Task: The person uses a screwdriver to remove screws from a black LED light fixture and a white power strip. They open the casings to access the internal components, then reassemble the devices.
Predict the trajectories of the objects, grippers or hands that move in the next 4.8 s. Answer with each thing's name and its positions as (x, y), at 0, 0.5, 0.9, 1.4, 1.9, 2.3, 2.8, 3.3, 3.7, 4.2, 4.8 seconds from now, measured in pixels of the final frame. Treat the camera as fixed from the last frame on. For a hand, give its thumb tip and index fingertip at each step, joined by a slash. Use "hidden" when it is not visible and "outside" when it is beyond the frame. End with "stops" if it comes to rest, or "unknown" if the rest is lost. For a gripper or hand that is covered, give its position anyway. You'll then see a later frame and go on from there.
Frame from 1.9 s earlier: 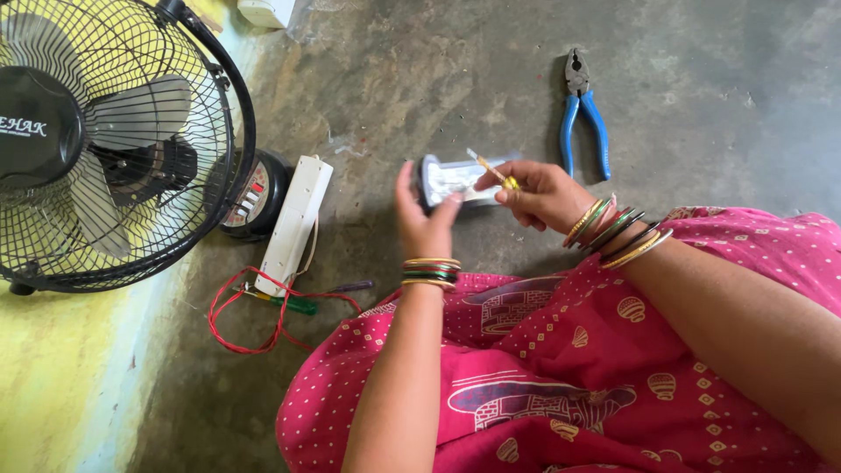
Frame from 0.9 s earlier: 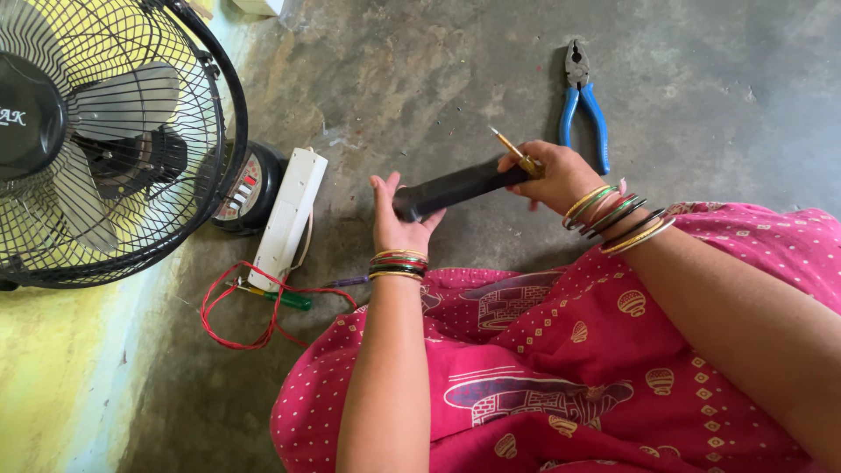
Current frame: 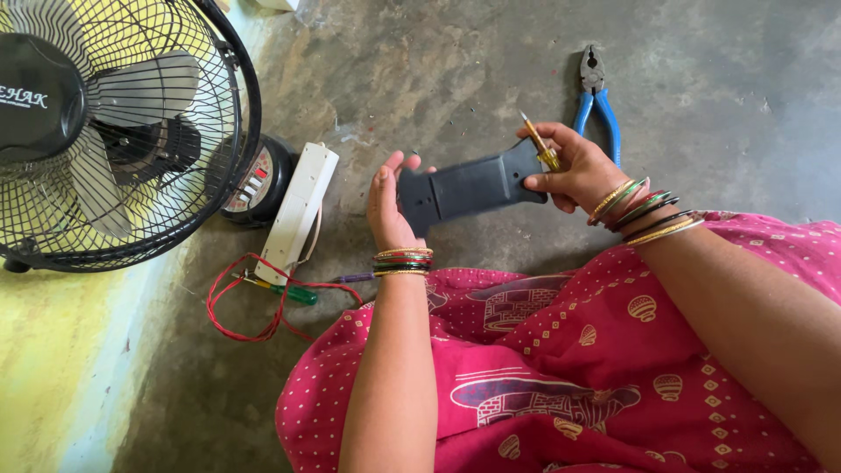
black LED light fixture: (470, 187) (467, 186) (471, 178) (478, 185) (484, 183) (473, 184) (448, 247) (422, 294) (466, 258) (443, 182) (444, 165)
yellow screwdriver: (541, 146) (540, 148) (546, 141) (550, 147) (560, 137) (568, 138) (578, 200) (582, 254) (597, 196) (502, 196) (432, 196)
left hand: (385, 176)/(400, 163) (404, 167)/(400, 162) (393, 177)/(398, 136) (404, 169)/(410, 145) (402, 174)/(418, 173) (374, 171)/(419, 167) (321, 235)/(377, 216) (269, 289)/(328, 254) (349, 274)/(365, 237) (382, 192)/(379, 180) (391, 185)/(387, 173)
right hand: (526, 185)/(518, 134) (525, 190)/(519, 146) (532, 179)/(523, 141) (536, 184)/(526, 146) (541, 179)/(535, 138) (541, 183)/(536, 129) (550, 257)/(535, 176) (557, 316)/(539, 209) (578, 230)/(558, 182) (513, 174)/(504, 146) (466, 214)/(430, 194)

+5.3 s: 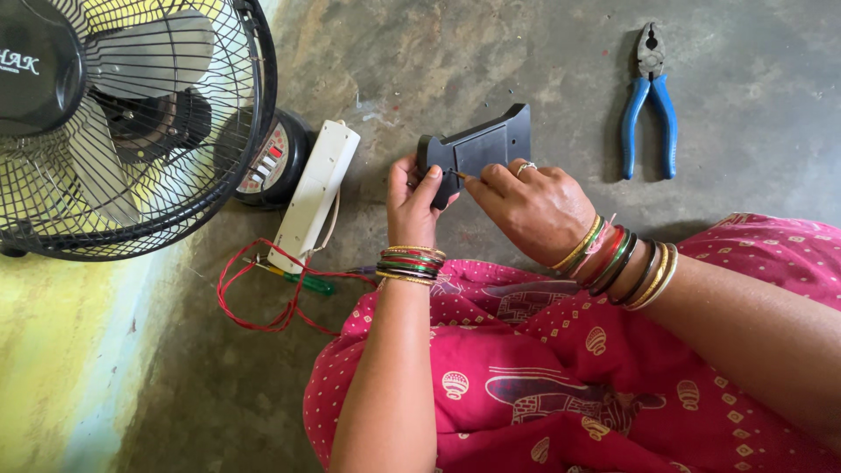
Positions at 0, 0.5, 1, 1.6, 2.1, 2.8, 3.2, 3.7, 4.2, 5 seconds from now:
black LED light fixture: (477, 150) (479, 155) (462, 164) (458, 166) (458, 167) (466, 170) (461, 164) (457, 166) (464, 179) (480, 172)
yellow screwdriver: (470, 179) (472, 177) (509, 166) (517, 158) (512, 159) (514, 160) (519, 158) (543, 132) (540, 176) (540, 176)
left hand: (435, 166)/(427, 155) (445, 169)/(436, 157) (423, 174)/(416, 168) (411, 177)/(404, 170) (413, 177)/(407, 168) (428, 180)/(416, 161) (423, 178)/(413, 160) (409, 200)/(422, 183) (425, 201)/(401, 175) (429, 198)/(408, 165)
right hand: (496, 205)/(471, 178) (489, 198)/(471, 179) (509, 182)/(493, 163) (534, 175)/(511, 163) (533, 177)/(507, 160) (524, 172)/(508, 160) (523, 172)/(515, 156) (554, 146)/(547, 141) (537, 166)/(532, 153) (539, 143)/(531, 150)

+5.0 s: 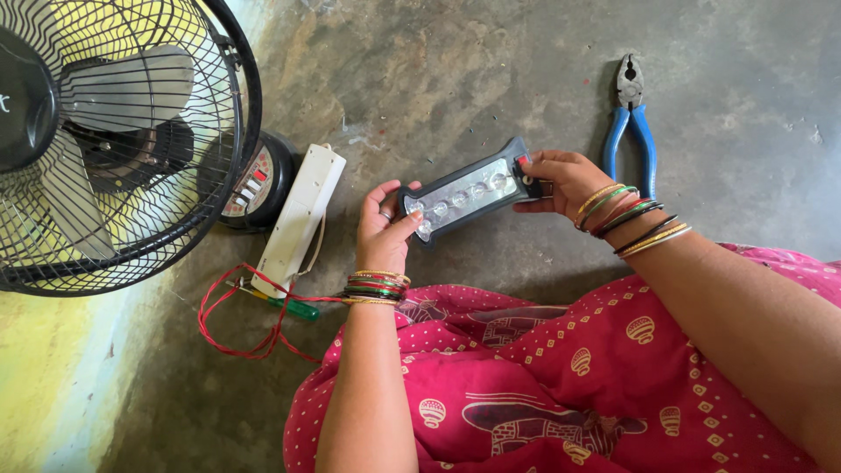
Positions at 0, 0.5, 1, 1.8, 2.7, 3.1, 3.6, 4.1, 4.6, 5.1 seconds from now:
black LED light fixture: (467, 193) (466, 195) (460, 194) (348, 295) (228, 324) (244, 314) (187, 339) stops
white power strip: (298, 221) (298, 221) (298, 221) (298, 221) (298, 221) (298, 221) (298, 221) (283, 205) (295, 210) (427, 114)
red twisted wire: (244, 311) (244, 311) (244, 311) (244, 311) (244, 311) (244, 311) (244, 311) (244, 311) (244, 311) (257, 288)
left hand: (417, 216)/(397, 183) (419, 215)/(399, 181) (416, 210)/(394, 176) (344, 242)/(323, 214) (229, 340)/(220, 346) (229, 332)/(232, 337) (284, 262)/(270, 253) (300, 253)/(287, 245) (273, 254)/(260, 244) (248, 245)/(226, 227)
right hand: (527, 162)/(520, 169) (528, 156)/(518, 165) (529, 155)/(513, 158) (446, 171)/(443, 180) (296, 255)/(305, 248) (319, 234)/(328, 230) (346, 227)/(354, 221) (337, 193)/(299, 170) (353, 188)/(327, 159) (455, 154)/(457, 146)

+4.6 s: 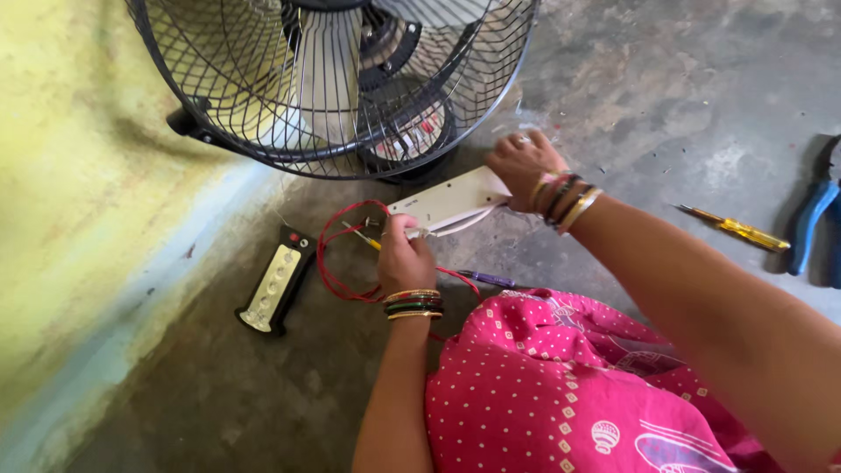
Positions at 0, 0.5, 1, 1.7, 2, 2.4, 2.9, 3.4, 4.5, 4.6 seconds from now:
white power strip: (453, 200) (685, 152) (719, 187) (592, 208) (599, 206) (602, 210) (601, 209) (598, 209) (577, 161) (577, 157)
red twisted wire: (355, 250) (446, 267) (549, 246) (632, 228) stops
left hand: (414, 236)/(409, 221) (437, 215)/(424, 187) (570, 193)/(537, 173) (574, 202)/(555, 192) (579, 201)/(554, 189) (583, 207)/(560, 190) (586, 207)/(561, 189) (579, 207)/(557, 192) (476, 173)/(483, 159) (478, 170)/(482, 158)
right hand: (509, 200)/(494, 163) (713, 198)/(674, 194) (783, 215)/(700, 220) (668, 230)/(646, 223) (668, 243)/(656, 216) (668, 244)/(655, 223) (671, 239)/(650, 222) (663, 241)/(651, 220) (650, 259)/(631, 226) (635, 276)/(619, 245)

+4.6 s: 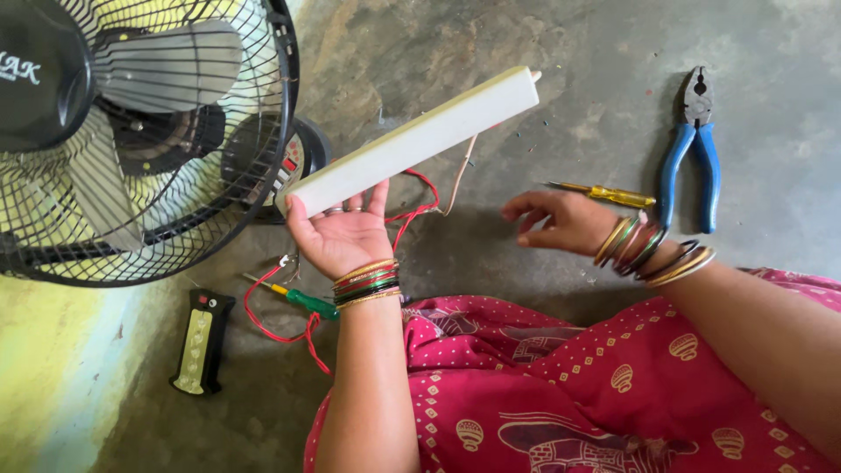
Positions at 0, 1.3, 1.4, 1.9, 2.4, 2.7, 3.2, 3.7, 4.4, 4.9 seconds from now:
yellow screwdriver: (607, 194) (607, 194) (607, 194) (583, 173) (624, 145) (625, 142) (627, 100) (557, 154) (568, 140) (548, 231)
white power strip: (411, 142) (348, 150) (351, 144) (417, 161) (477, 193) (483, 191) (494, 181) (500, 173) (507, 158) (471, 193)
red twisted wire: (309, 292) outside outside (601, 12) stops
left hand: (288, 200)/(310, 174) (264, 199)/(286, 147) (271, 192)/(292, 149) (347, 187)/(356, 168) (417, 214)/(415, 208) (433, 220)/(410, 216) (432, 198)/(393, 161) (425, 188)/(391, 153) (420, 182)/(389, 146) (405, 217)/(379, 198)

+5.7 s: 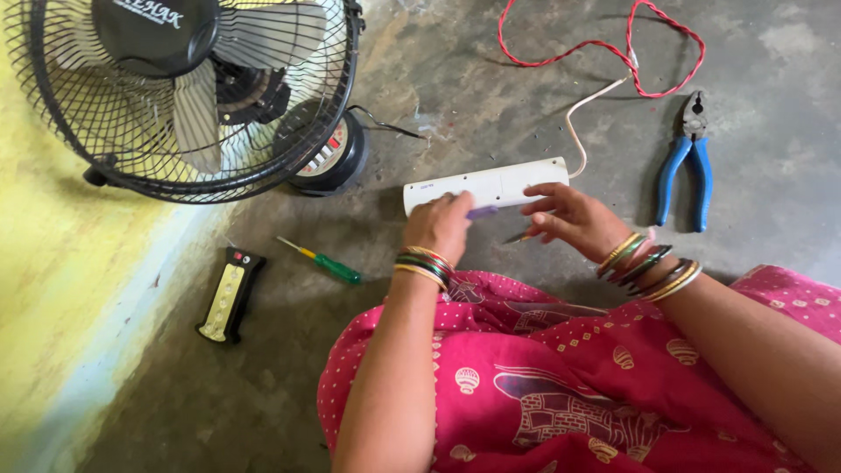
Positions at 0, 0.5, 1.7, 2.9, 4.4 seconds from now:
white power strip: (486, 188) (481, 198) (468, 184) stops
purple screwdriver: (480, 213) (568, 164) (527, 172) (525, 162) (515, 169)
left hand: (464, 221)/(463, 212) (421, 188)/(391, 182) (394, 166)/(393, 166) (407, 162)/(404, 160) (409, 174)/(402, 172)
right hand: (537, 222)/(528, 201) (584, 167)/(573, 163) (560, 191)/(540, 172) (531, 185)/(536, 162) (532, 194)/(522, 168)

